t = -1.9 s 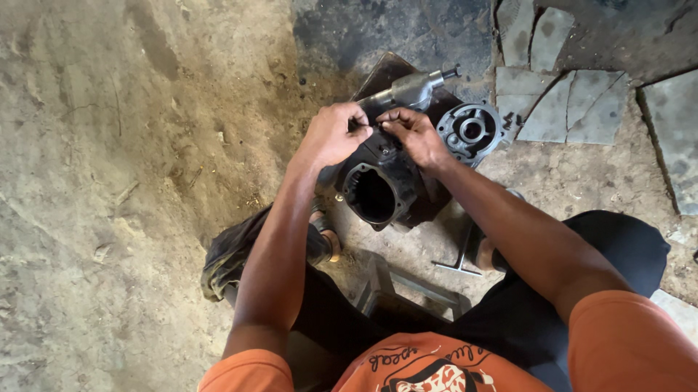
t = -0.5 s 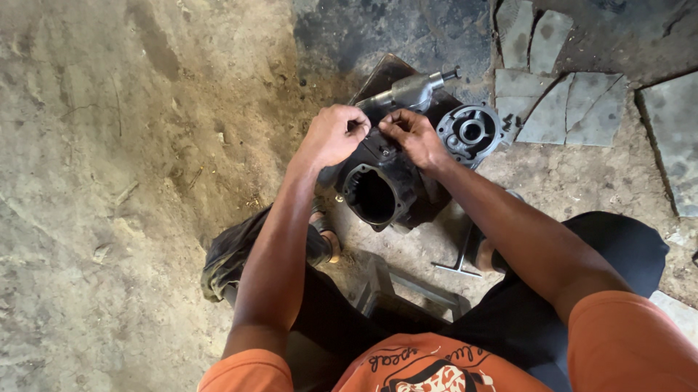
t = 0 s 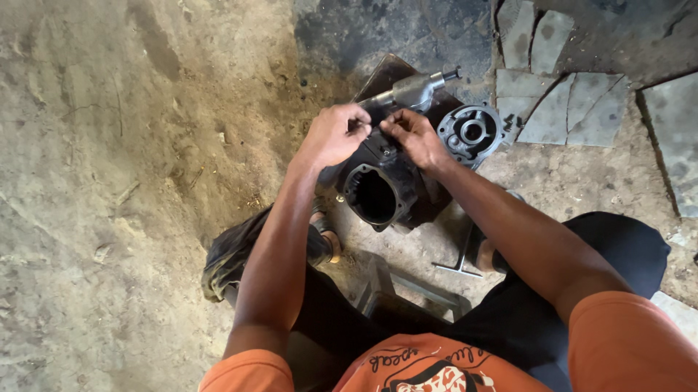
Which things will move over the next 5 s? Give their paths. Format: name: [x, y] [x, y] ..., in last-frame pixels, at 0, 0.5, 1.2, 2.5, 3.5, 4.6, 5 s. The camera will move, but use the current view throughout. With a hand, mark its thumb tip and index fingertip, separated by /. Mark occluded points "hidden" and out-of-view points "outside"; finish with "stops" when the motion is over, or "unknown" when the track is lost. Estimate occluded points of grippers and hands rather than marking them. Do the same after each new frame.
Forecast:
dark cast-iron gearbox housing: [380, 180] [380, 180] [380, 180] [379, 180] [380, 180] [376, 166] [377, 177]
left hand: [367, 131]/[366, 125] [366, 131]/[366, 125] [365, 131]/[366, 126] [364, 132]/[363, 126] [361, 131]/[364, 127] [381, 138]/[378, 127] [388, 146]/[381, 136]
right hand: [385, 126]/[383, 125] [385, 126]/[384, 126] [384, 126]/[381, 125] [384, 127]/[380, 124] [382, 124]/[383, 127] [406, 112]/[403, 117] [430, 365]/[412, 336]

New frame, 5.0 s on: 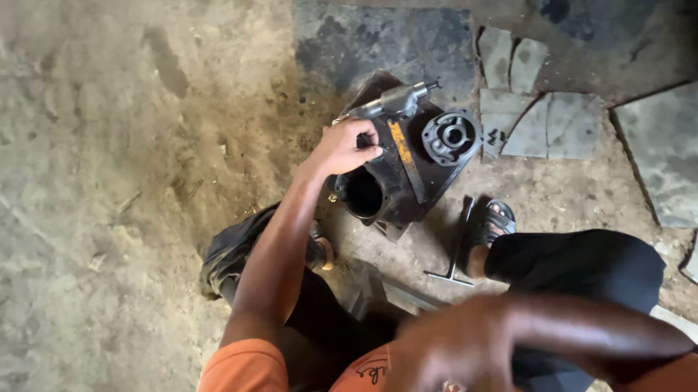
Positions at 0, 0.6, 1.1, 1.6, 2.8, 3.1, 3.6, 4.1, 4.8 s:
right hand: [424, 341]/[406, 317] outside/[440, 379] [454, 388]/[433, 385] [441, 314]/[423, 317] [387, 147]/[384, 144] [385, 147]/[389, 149] stops

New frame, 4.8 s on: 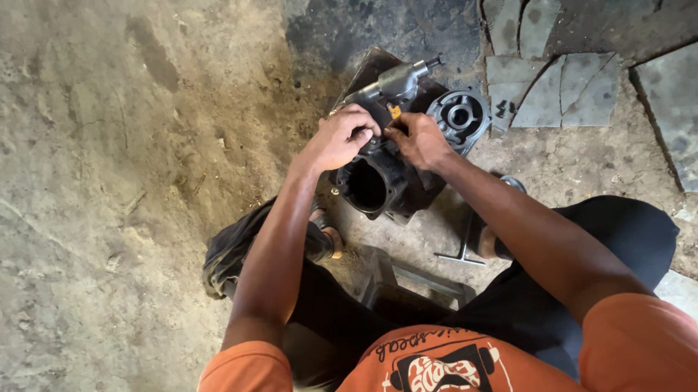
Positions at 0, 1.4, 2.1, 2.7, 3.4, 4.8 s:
left hand: [373, 137]/[374, 134] [369, 135]/[368, 129] [370, 135]/[366, 127] [358, 116]/[361, 105] [366, 127]/[360, 121] [366, 125]/[361, 119]
right hand: [388, 132]/[392, 131] [443, 136]/[452, 126] [444, 144]/[448, 134] [392, 135]/[391, 124] [380, 141]/[384, 133] [396, 133]/[398, 131]

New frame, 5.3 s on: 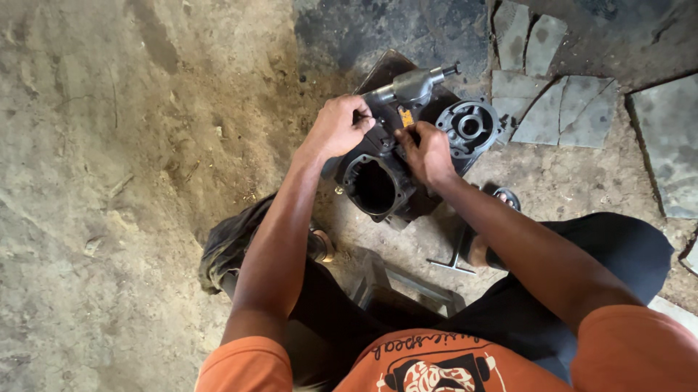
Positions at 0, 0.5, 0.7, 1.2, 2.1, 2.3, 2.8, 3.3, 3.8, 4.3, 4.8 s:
dark cast-iron gearbox housing: [378, 171] [379, 169] [378, 170] [379, 169] [378, 152] [372, 152] [380, 153] [382, 148] [390, 178] [388, 181] [387, 183]
left hand: [371, 123]/[365, 118] [371, 121]/[365, 115] [370, 121]/[365, 115] [370, 120]/[365, 115] [356, 131]/[332, 123] [350, 134]/[330, 140] [362, 127]/[338, 128] [360, 130]/[334, 123] [384, 154]/[372, 134] [385, 154]/[375, 130] [383, 156]/[374, 128]
right hand: [397, 132]/[406, 135] [384, 117]/[383, 114] [383, 117]/[387, 117] [380, 112]/[384, 113] [396, 140]/[408, 136] [382, 161]/[400, 139] [401, 161]/[401, 153] [404, 165]/[404, 164] [389, 214]/[382, 217] [396, 203]/[390, 207] [415, 175]/[430, 179]

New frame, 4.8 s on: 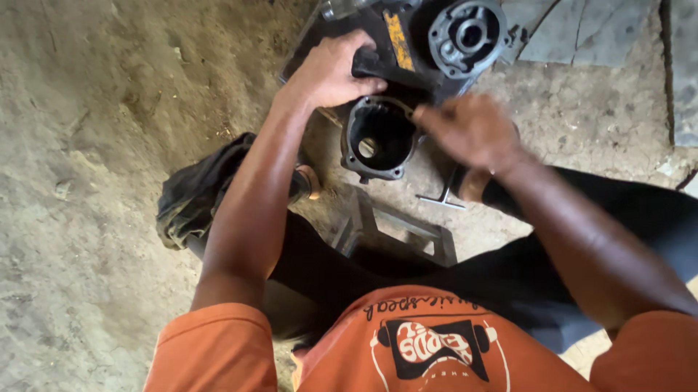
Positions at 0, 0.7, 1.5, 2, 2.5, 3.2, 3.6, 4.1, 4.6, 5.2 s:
dark cast-iron gearbox housing: [385, 123] [391, 114] [391, 114] [391, 114] [391, 114] [390, 113] [390, 115] [393, 108] stops
steel sector gear shaft: [354, 4] [354, 4] [354, 4] [354, 4] [354, 4] [354, 4] [354, 4] [354, 4] outside outside
left hand: [381, 89]/[370, 50] [337, 64]/[334, 62] [342, 65]/[324, 83] [342, 61]/[323, 89] [333, 79]/[335, 79] [342, 79]/[333, 85] [341, 85]/[335, 86] [344, 65]/[323, 87] [361, 45]/[340, 55] [361, 39]/[346, 46]
right hand: [420, 114]/[438, 118] [467, 92]/[480, 65] [445, 103]/[461, 86] [449, 101]/[463, 88] [461, 98]/[462, 87] [452, 98]/[452, 95] [444, 100]/[439, 97] [464, 87]/[459, 80] outside outside

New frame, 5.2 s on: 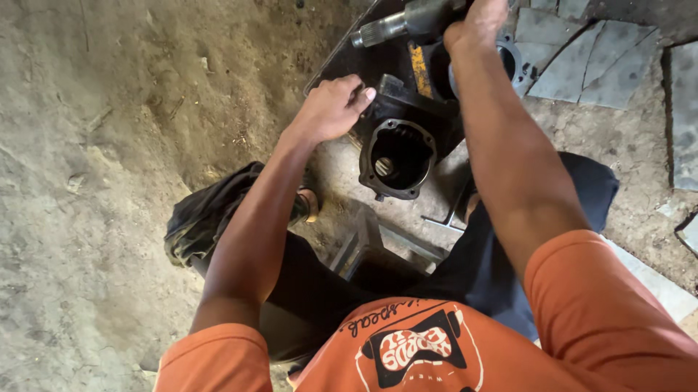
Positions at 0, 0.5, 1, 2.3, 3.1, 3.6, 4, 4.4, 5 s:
steel sector gear shaft: [419, 19] hidden hidden [412, 170] [403, 174] [412, 175] [402, 173] stops
left hand: [373, 94]/[358, 97] [359, 114]/[360, 106] [358, 124]/[362, 114] [362, 121]/[371, 116] [361, 122]/[372, 111] [366, 123]/[367, 119] [363, 124]/[365, 118] [364, 126]/[367, 113] [361, 124]/[362, 125]

